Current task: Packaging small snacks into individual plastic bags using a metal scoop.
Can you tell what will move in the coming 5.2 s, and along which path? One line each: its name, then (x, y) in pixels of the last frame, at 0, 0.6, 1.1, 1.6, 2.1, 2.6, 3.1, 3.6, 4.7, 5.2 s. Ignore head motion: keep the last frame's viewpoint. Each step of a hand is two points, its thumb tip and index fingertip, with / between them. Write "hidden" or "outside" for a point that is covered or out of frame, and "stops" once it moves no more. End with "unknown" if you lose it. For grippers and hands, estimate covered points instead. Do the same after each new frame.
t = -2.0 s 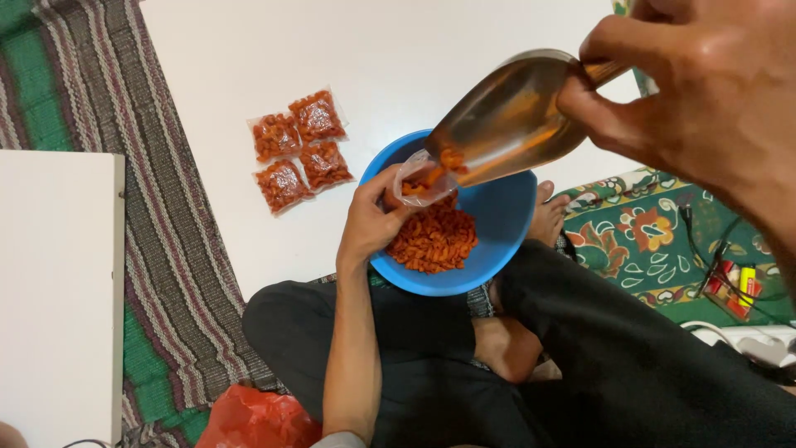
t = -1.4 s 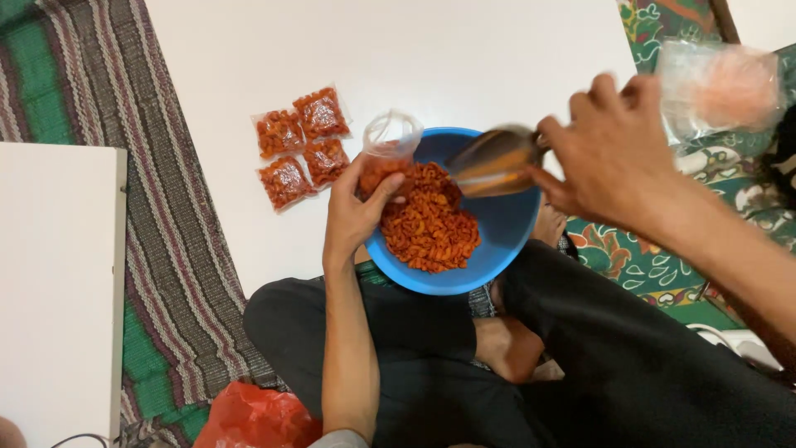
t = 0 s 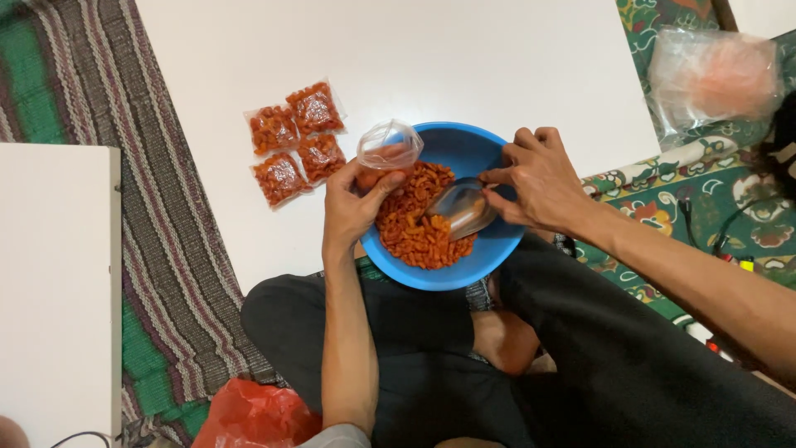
metal scoop: (465, 208) (508, 173) (509, 114) (538, 115) (486, 199) stops
small open clear plastic snack bag: (386, 156) (392, 165) (427, 191) (420, 184) (438, 189) (463, 203) (461, 206) (463, 188) (453, 188) (466, 191)
left hand: (403, 184)/(393, 171) (406, 188)/(399, 164) (431, 217)/(426, 174) (430, 213)/(421, 166) (463, 211)/(453, 188) (484, 229)/(475, 187) (468, 221)/(465, 190) (457, 198)/(457, 179) (439, 183)/(445, 179) (447, 186)/(441, 189)
right hand: (485, 191)/(488, 182) (552, 149)/(551, 133) (583, 96)/(577, 47) (591, 86)/(600, 56) (477, 232)/(471, 145) (465, 217)/(465, 206) (468, 211)/(464, 193) (462, 215)/(458, 159) (455, 210)/(465, 190) (473, 200)/(471, 191)

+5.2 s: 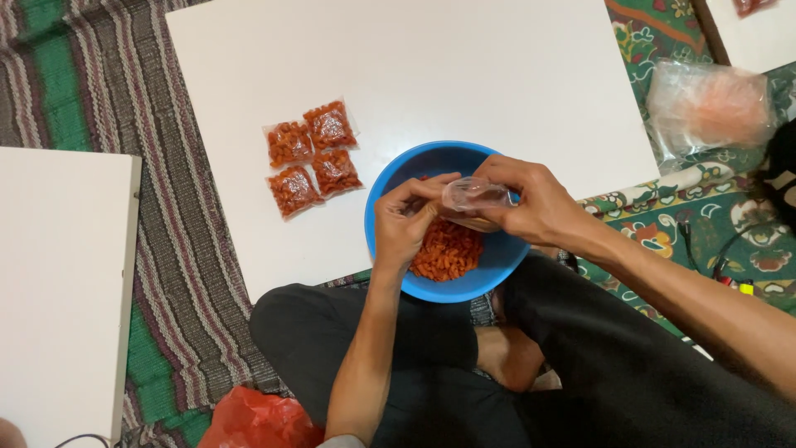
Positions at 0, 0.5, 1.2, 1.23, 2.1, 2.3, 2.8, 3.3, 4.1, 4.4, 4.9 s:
left hand: (452, 198)/(446, 201) (428, 185)/(433, 176) (443, 193)/(437, 187) (443, 193)/(437, 186) (442, 195)/(439, 184) (443, 199)/(443, 184) (465, 219)/(456, 182) (455, 222)/(448, 185) (451, 223)/(447, 185) (451, 226)/(455, 189) (455, 231)/(457, 191)
right hand: (477, 212)/(475, 203) (472, 199)/(478, 196) (474, 200)/(481, 196) (473, 197)/(479, 194) (464, 205)/(466, 183) (464, 199)/(464, 191) (466, 195)/(473, 188) (490, 178)/(476, 141) (480, 213)/(474, 195) (494, 217)/(470, 212) (482, 220)/(466, 199)

